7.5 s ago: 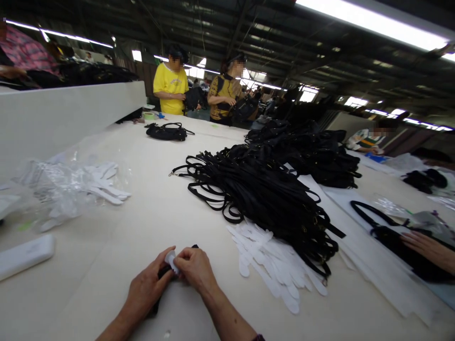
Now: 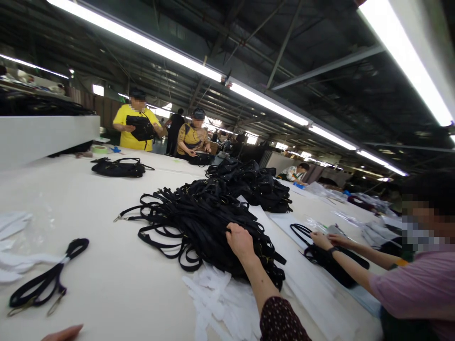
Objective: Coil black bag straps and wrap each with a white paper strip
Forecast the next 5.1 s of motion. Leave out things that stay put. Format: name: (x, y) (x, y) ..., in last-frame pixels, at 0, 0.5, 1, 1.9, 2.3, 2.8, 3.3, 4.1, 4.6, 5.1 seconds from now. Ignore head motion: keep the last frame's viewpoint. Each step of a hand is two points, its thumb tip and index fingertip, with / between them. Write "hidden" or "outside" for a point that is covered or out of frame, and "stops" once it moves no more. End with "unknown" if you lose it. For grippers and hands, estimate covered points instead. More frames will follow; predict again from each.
black bag strap: hidden (169, 239) (129, 252) outside (72, 323) (109, 306) outside outside outside outside
right hand: (229, 232)/(227, 229) (169, 256)/(164, 240) unknown

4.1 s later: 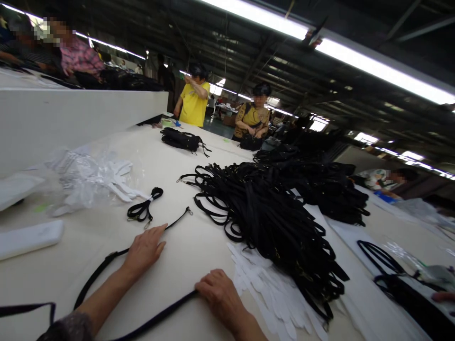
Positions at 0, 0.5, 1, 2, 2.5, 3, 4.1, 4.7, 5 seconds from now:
black bag strap: (107, 275) (122, 291) (129, 272) (137, 269) (135, 270) (148, 276) (162, 272) (143, 280) (135, 281)
left hand: (161, 241)/(167, 227) (169, 268)/(179, 266) (177, 279)/(181, 277) (176, 280)/(176, 286) (169, 281)/(174, 282) (160, 283)/(168, 280) (153, 259)/(160, 258) (145, 267)/(149, 267) (140, 257)/(149, 258)
right hand: (201, 289)/(199, 293) (197, 265)/(191, 265) (197, 260)/(193, 257) (208, 255)/(207, 258) (193, 272)/(194, 275) (204, 268)/(195, 263) (176, 277)/(177, 278) (157, 275)/(160, 273) (150, 275)/(152, 270)

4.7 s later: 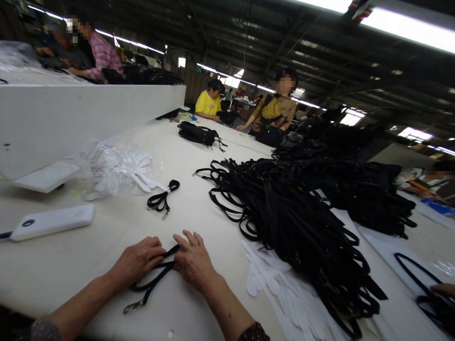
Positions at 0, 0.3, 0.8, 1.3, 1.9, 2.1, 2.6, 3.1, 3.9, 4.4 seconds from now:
left hand: (163, 255)/(166, 256) (159, 246)/(166, 247) (155, 268)/(158, 243) (148, 253)/(150, 257) (152, 270)/(158, 261) (154, 266)/(163, 256) (155, 258)/(162, 250) (156, 261)/(161, 260) (145, 269)/(156, 253) (145, 258)/(152, 254)
right hand: (174, 265)/(176, 263) (167, 264)/(169, 259) (170, 266)/(172, 262) (167, 267)/(168, 263) (164, 268)/(166, 262) (171, 269)/(171, 261) (178, 268)/(172, 261) (177, 266)/(172, 265) (177, 265)/(171, 263) (175, 265)/(170, 267)

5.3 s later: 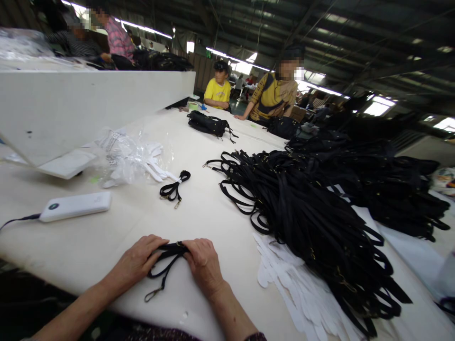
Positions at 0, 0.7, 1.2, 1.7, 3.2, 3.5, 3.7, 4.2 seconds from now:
black bag strap: (171, 254) (176, 252) (181, 262) (180, 256) hidden hidden (192, 266) (207, 278)
white paper strip: hidden hidden hidden hidden (256, 264) (269, 270) (257, 278) (210, 288)
left hand: (161, 252)/(168, 244) (170, 258)/(175, 247) unknown
right hand: (185, 253)/(183, 246) (184, 257)/(184, 249) (188, 264)/(193, 253) (281, 274)/(278, 270) (267, 265)/(263, 262) (270, 270)/(269, 258) (257, 268)/(257, 254) (209, 271)/(206, 267)

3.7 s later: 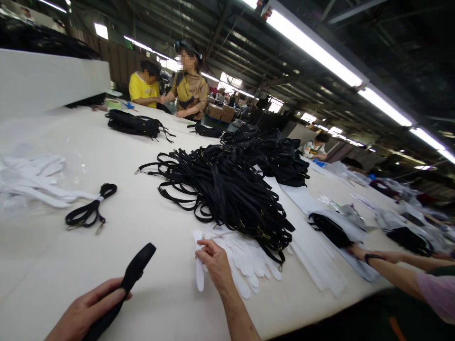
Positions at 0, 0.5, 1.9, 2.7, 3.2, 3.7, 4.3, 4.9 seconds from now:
black bag strap: (124, 287) (142, 290) (130, 288) (122, 283) (122, 282) (122, 282) (123, 281) (119, 283)
white paper strip: (199, 260) (149, 297) (115, 312) (119, 281) (119, 283) (116, 286) (122, 276) (118, 280)
left hand: (126, 286)/(126, 280) (131, 294)/(141, 273) (114, 294)/(124, 278) (108, 293)/(114, 271) (109, 295)/(116, 270) (109, 295)/(119, 269) (111, 295)/(119, 269) (112, 292)/(109, 262)
right hand: (198, 252)/(198, 240) (144, 281)/(143, 278) (128, 320)/(103, 327) (123, 281)/(119, 278) (119, 279)/(118, 282) (117, 278)/(119, 282) (121, 284)/(123, 262) (118, 268)/(113, 278)

